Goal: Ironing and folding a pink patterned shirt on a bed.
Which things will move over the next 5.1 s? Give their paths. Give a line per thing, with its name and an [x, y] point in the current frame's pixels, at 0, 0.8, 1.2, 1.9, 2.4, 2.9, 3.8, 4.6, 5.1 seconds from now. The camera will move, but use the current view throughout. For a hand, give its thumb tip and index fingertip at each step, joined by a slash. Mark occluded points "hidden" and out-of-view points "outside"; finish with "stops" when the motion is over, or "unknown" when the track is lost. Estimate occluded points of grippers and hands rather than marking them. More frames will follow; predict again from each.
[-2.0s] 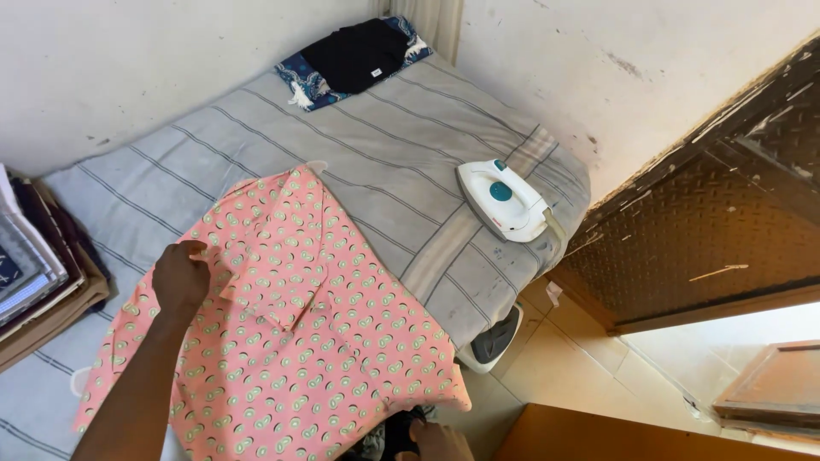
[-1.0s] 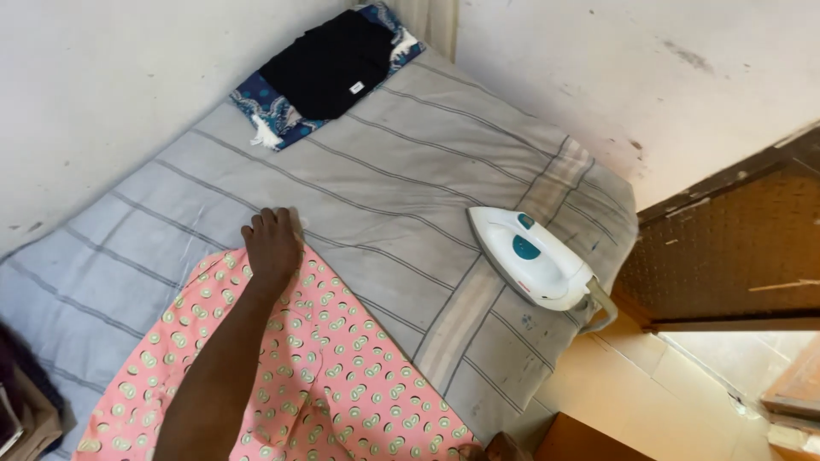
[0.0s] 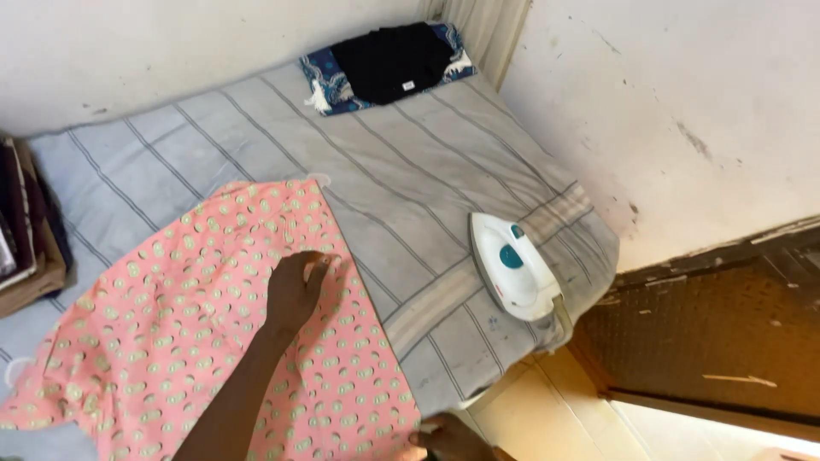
pink patterned shirt: [237, 346] [219, 369] [232, 362] [217, 362] [217, 362] [217, 362] [209, 358] [223, 350] [234, 350]
white and teal iron: [515, 266] [515, 266] [515, 266] [496, 266] [384, 312] [318, 222] [323, 302] [340, 375] [340, 367]
left hand: [321, 260]/[319, 256] [354, 451]/[349, 455] [360, 448]/[351, 457] unknown
right hand: [412, 437]/[410, 432] [415, 401]/[421, 402] [415, 412]/[424, 414] [499, 253]/[519, 247] [372, 300]/[392, 295] [295, 194]/[325, 205] [299, 290]/[334, 293] [318, 377]/[353, 360] [320, 373]/[353, 355]

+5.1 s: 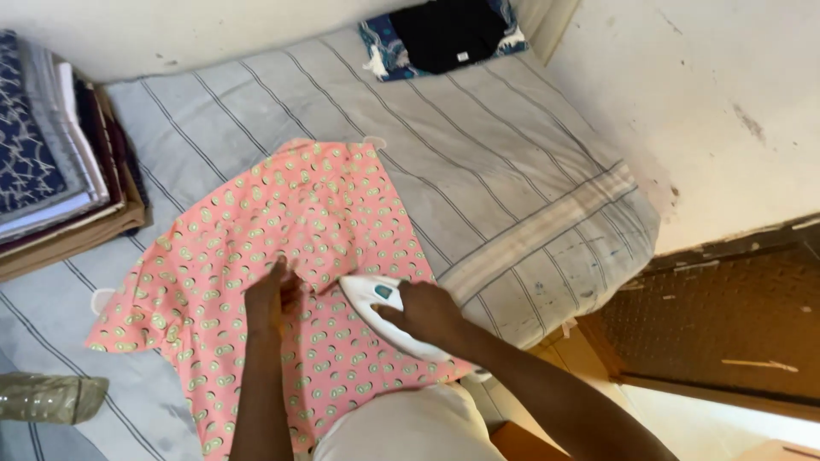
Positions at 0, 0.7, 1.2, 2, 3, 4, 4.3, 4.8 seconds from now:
pink patterned shirt: [297, 292] [308, 280] [314, 274] [312, 286] [300, 293] stops
white and teal iron: [395, 315] [496, 283] [519, 277] [410, 281] [515, 294] [405, 287] [408, 297] [389, 227]
left hand: [283, 260]/[290, 278] [385, 241]/[378, 218] [382, 294]/[385, 270] [344, 289]/[350, 278] [419, 279]/[412, 273] [353, 290]/[358, 279] stops
right hand: [379, 316]/[407, 305] [490, 261]/[513, 274] [514, 254]/[529, 278] [393, 270]/[421, 270] [498, 276]/[518, 297] [387, 274]/[418, 275] [390, 285]/[417, 284] [372, 201]/[400, 214]

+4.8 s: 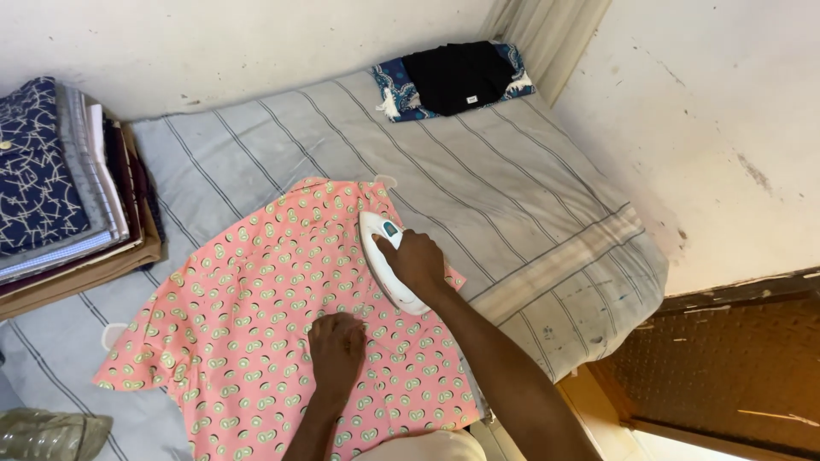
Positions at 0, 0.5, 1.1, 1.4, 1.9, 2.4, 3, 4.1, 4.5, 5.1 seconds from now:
white and teal iron: [393, 262] [391, 256] [390, 254] [388, 255] [389, 256] [393, 266] [389, 311] [448, 270] [394, 259] [400, 291]
left hand: [359, 328]/[357, 322] [357, 331]/[356, 322] [357, 330]/[355, 322] [357, 331]/[355, 322] [356, 329]/[352, 320] [351, 329]/[351, 321] [360, 312]/[354, 298] [394, 322]/[366, 288] [396, 356]/[369, 317] [391, 350]/[369, 323]
right hand: [375, 240]/[404, 251] [369, 236]/[398, 248] [367, 236]/[396, 247] [367, 236]/[396, 248] [367, 236]/[395, 248] [369, 241]/[398, 259] [371, 293]/[399, 298] [431, 247]/[453, 274] [370, 239]/[399, 246] [378, 280]/[410, 287]

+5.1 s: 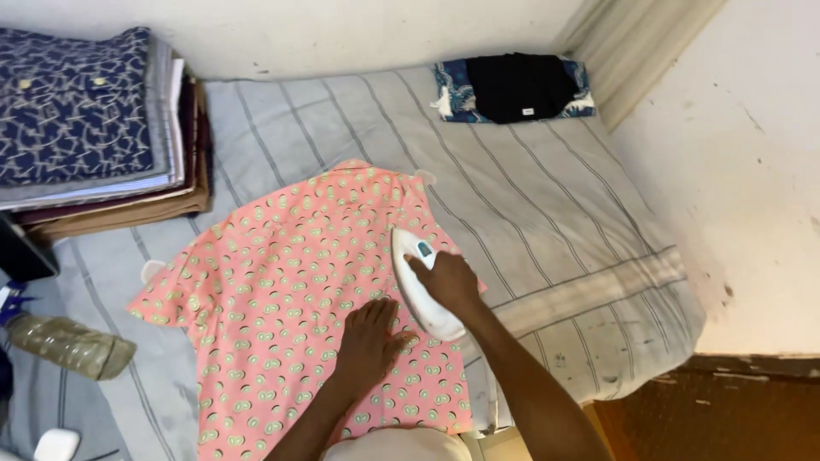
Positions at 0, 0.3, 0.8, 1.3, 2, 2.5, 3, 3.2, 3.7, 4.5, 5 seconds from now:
pink patterned shirt: [327, 307] [327, 307] [336, 289] [333, 308] [323, 317] [326, 310] [326, 310] [326, 310] [326, 310] [339, 307] [330, 309]
white and teal iron: [427, 284] [428, 344] [497, 298] [517, 301] [415, 246] [427, 268] [432, 300] [431, 309] [414, 387] [492, 334] [490, 339]
left hand: [408, 337]/[392, 306] [393, 338]/[389, 326] [436, 304]/[437, 292] [375, 278]/[386, 265] [307, 275]/[296, 269] [380, 319]/[378, 294] [370, 301]/[381, 280] [375, 312]/[388, 291] [378, 329]/[376, 299] [357, 289]/[348, 281] [383, 273]/[357, 244]
right hand: [408, 268]/[437, 283] [407, 324]/[434, 339] [492, 271]/[515, 291] [514, 267]/[528, 293] [402, 221]/[424, 237] [412, 241]/[434, 260] [417, 278]/[441, 297] [416, 286]/[440, 314] [397, 389]/[428, 377] [469, 305]/[489, 308] [378, 329]/[374, 345]

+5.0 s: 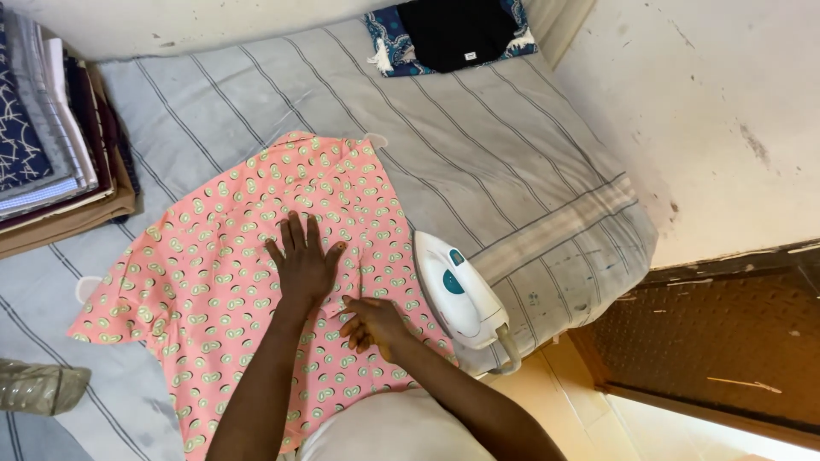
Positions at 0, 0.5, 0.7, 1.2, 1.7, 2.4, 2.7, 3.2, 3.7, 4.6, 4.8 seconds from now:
white and teal iron: [459, 289] [459, 289] [459, 289] [459, 289] [459, 289] [451, 275] [456, 289] [403, 301] [395, 319] [396, 304] [398, 310]
left hand: [341, 243]/[308, 217] [345, 244]/[311, 214] [356, 239]/[335, 206] [373, 239]/[353, 208] [374, 240]/[352, 208] [368, 266]/[346, 237] [354, 298]/[341, 283] [348, 316]/[341, 303] [329, 304]/[326, 304] [273, 271]/[279, 284] [300, 284]/[304, 317]
right hand: [345, 300]/[344, 317] [360, 290]/[363, 305] [362, 287]/[364, 306] [352, 287]/[359, 304] [352, 293]/[363, 308] [437, 250]/[445, 255] [458, 255]/[460, 277] [384, 285]/[412, 288] [371, 308]/[406, 305] [373, 285]/[405, 293] [372, 285]/[405, 294]

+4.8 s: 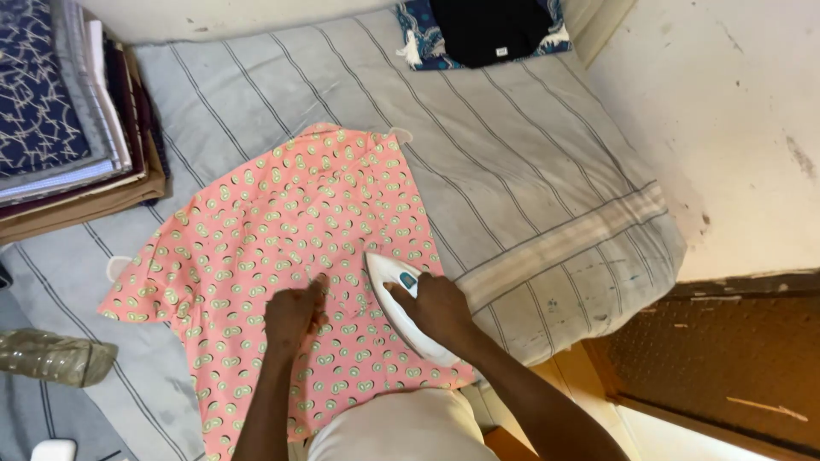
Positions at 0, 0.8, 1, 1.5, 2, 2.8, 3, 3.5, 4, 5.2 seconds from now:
white and teal iron: [413, 307] [381, 278] [346, 249] [344, 258] [381, 226] [380, 215] [370, 240] [381, 237] [398, 214] [397, 241]
left hand: [318, 277]/[320, 309] [275, 305]/[269, 312] [274, 304]/[269, 310] [302, 238]/[290, 227] [342, 254]/[301, 230] [329, 254]/[295, 230] [290, 229]/[281, 217] [339, 252]/[301, 223] stops
right hand: [390, 283]/[422, 293] [350, 261]/[383, 270] [313, 232]/[348, 242] [307, 243]/[339, 246] [359, 200]/[390, 211] [355, 180]/[382, 206] [339, 213]/[375, 236] [349, 219]/[380, 222] [379, 188]/[410, 205] [372, 214]/[403, 225]

